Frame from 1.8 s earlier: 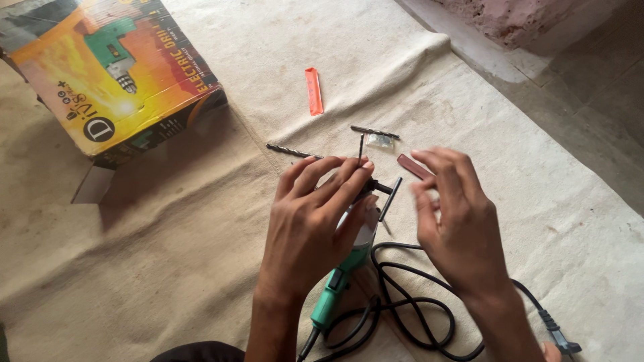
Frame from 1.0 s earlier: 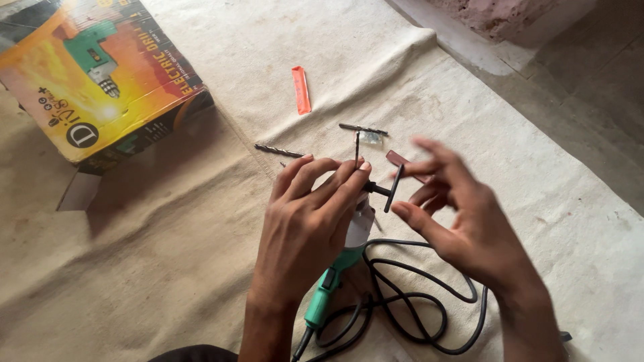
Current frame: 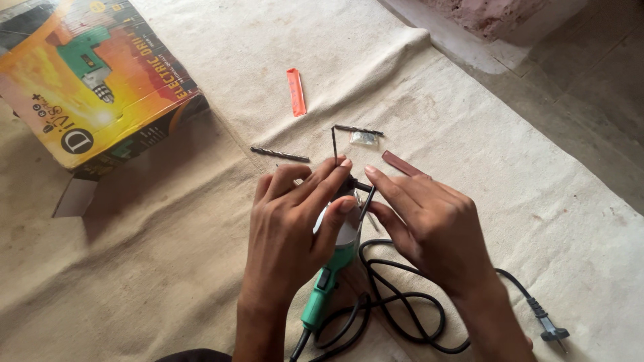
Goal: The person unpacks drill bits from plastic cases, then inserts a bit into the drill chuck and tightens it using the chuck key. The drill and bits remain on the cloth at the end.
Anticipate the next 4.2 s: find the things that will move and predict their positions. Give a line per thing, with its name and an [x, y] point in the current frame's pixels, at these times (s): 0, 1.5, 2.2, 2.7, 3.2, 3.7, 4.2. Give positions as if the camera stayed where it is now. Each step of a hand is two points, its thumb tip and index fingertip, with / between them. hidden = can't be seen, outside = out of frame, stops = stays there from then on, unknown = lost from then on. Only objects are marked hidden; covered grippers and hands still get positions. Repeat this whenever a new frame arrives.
green and white electric drill: [340, 247] [357, 298] [363, 292] [347, 286] [346, 274] [356, 272] [349, 271]
black T-shaped chuck key: [368, 192] [394, 196] [394, 196] [375, 198] [358, 195] stops
thin dark drill bit: [334, 144] [367, 164] [361, 162] [331, 159] [324, 156] [333, 157] [334, 155]
left hand: [354, 198]/[345, 162] [393, 215]/[379, 184] [398, 209]/[370, 178] [342, 205]/[349, 177] [310, 208]/[339, 171] [316, 212]/[348, 172] [322, 217]/[348, 174]
right hand: [371, 199]/[369, 175] [474, 345]/[487, 318] [406, 285]/[405, 250] [400, 230]/[376, 210] [364, 216]/[363, 189] [372, 196]/[359, 222] [355, 207]/[365, 210]

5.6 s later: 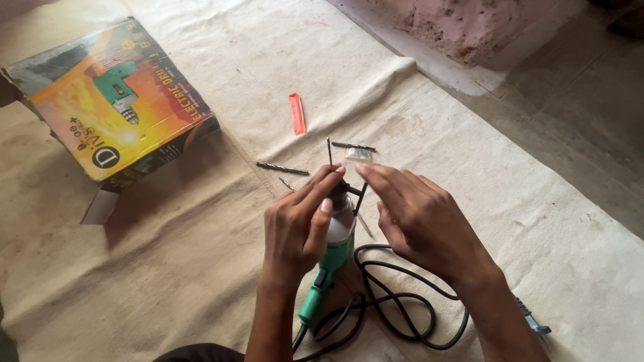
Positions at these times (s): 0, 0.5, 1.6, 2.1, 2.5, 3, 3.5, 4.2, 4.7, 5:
black T-shaped chuck key: [358, 194] [348, 188] [355, 192] [348, 209] [376, 215] [382, 214] [386, 190] [356, 175] [347, 188] [349, 191]
thin dark drill bit: [330, 153] [318, 146] [328, 150] [326, 154] [344, 158] [320, 153] [303, 149] [312, 148] [313, 155] [317, 153]
left hand: [324, 202]/[339, 168] [316, 202]/[330, 161] [327, 207]/[340, 165] [323, 212]/[335, 169] [336, 213]/[352, 173] [321, 207]/[331, 169] [310, 205]/[320, 165] [337, 185]/[328, 167] [329, 185]/[331, 168] [328, 188]/[336, 170]
right hand: [377, 202]/[360, 162] [352, 207]/[350, 162] [354, 196]/[363, 202] [362, 194]/[356, 245] [375, 175]/[371, 154] [382, 217]/[386, 203] [385, 197]/[390, 194] [362, 180]/[345, 190] [348, 195]/[343, 195] [349, 201]/[358, 207]

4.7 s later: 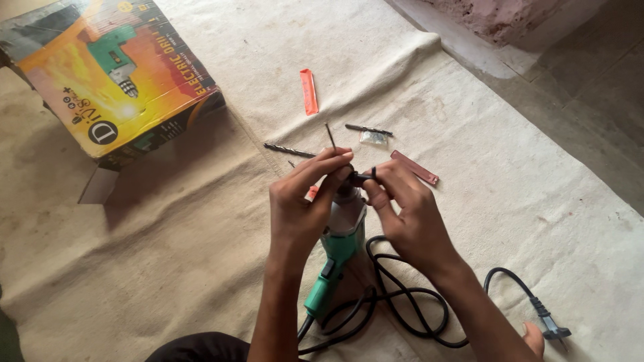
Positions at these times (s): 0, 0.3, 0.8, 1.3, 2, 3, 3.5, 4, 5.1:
left hand: [347, 172]/[351, 154] [346, 176]/[356, 156] [362, 182]/[361, 159] [363, 181]/[358, 161] [353, 175]/[352, 156] [357, 177]/[355, 158] [358, 178]/[360, 159] [352, 174]/[350, 155] [333, 180]/[357, 158]
right hand: [367, 184]/[361, 183] [369, 191]/[378, 197] [372, 183]/[373, 231] [472, 230]/[416, 249] [381, 176]/[384, 176] [373, 192]/[382, 173] [388, 178]/[371, 218] [373, 195]/[386, 175] [374, 180]/[372, 206]

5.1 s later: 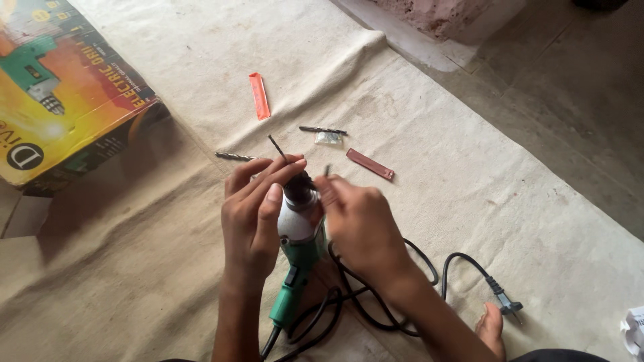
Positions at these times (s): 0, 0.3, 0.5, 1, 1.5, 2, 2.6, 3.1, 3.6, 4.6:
green and white electric drill: [300, 244] [293, 251] [293, 249] [287, 247] [282, 247] [279, 254] [262, 264] [280, 261] [299, 259] [311, 256]
black T-shaped chuck key: [322, 179] [289, 214] [266, 216] [207, 223] [207, 223] [207, 223] [207, 231] [152, 227] [364, 183] [329, 194]
thin dark drill bit: [278, 148] [275, 146] [268, 146] [257, 144] [237, 146] [229, 144] [318, 162] [306, 152] [294, 142] [295, 140]
left hand: [273, 185]/[298, 160] [277, 186]/[298, 160] [268, 186]/[291, 161] [250, 187]/[282, 159] [254, 186]/[265, 160] [267, 179]/[258, 163] [328, 192]/[319, 177] [319, 194]/[312, 178] [315, 186]/[308, 167] [300, 193]/[315, 165]
right hand: [320, 181]/[323, 207] [299, 202]/[298, 240] [306, 202]/[304, 224] [322, 190]/[318, 201] [350, 192]/[354, 179] [306, 273]/[312, 280] [206, 228]/[211, 193] [145, 222]/[163, 222] [344, 197]/[336, 169] [327, 200]/[334, 191]

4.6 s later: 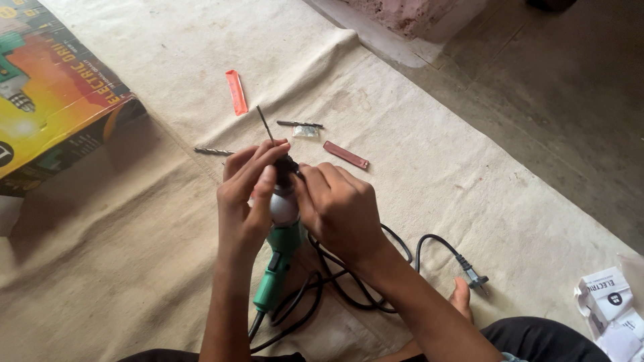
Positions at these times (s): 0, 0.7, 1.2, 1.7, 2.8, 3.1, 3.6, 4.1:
black T-shaped chuck key: [299, 173] [319, 177] [304, 173] [304, 176] [309, 171] [302, 177] [298, 171] [295, 172]
thin dark drill bit: [266, 124] [290, 130] [272, 127] [271, 127] [281, 126] [275, 126] [266, 123] [259, 119]
left hand: [271, 173]/[285, 148] [275, 180]/[300, 154] [276, 180]/[285, 152] [263, 182]/[284, 150] [268, 183]/[290, 150] [263, 181]/[285, 149] [258, 178]/[280, 146] [251, 176]/[274, 142]
right hand: [297, 180]/[304, 172] [320, 156]/[335, 193] [305, 175]/[315, 159] [325, 166]/[322, 176] [292, 185]/[325, 173] [306, 163]/[311, 210] [298, 188]/[307, 161] [308, 167]/[315, 195]

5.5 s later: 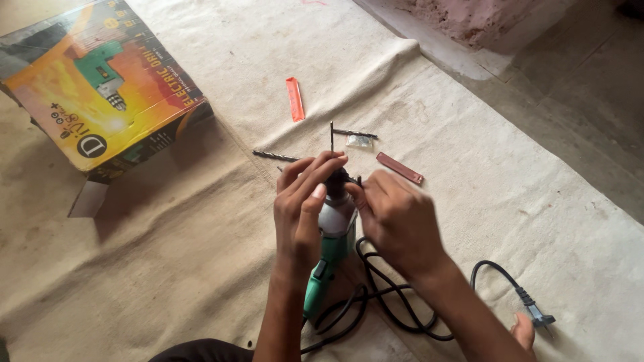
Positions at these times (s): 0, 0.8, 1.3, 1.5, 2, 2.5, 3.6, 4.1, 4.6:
left hand: [318, 192]/[340, 158] [339, 204]/[347, 158] [338, 207]/[347, 160] [335, 205]/[343, 158] [335, 200]/[344, 156] [335, 203]/[344, 157] [328, 200]/[337, 154] [327, 198]/[336, 152] [331, 205]/[338, 154]
right hand: [344, 188]/[363, 200] [355, 191]/[363, 208] [380, 178]/[392, 155] [370, 202]/[372, 170] [389, 166]/[357, 223] [351, 184]/[367, 186] [360, 175]/[347, 211] [359, 186]/[360, 166] [382, 165]/[382, 177]

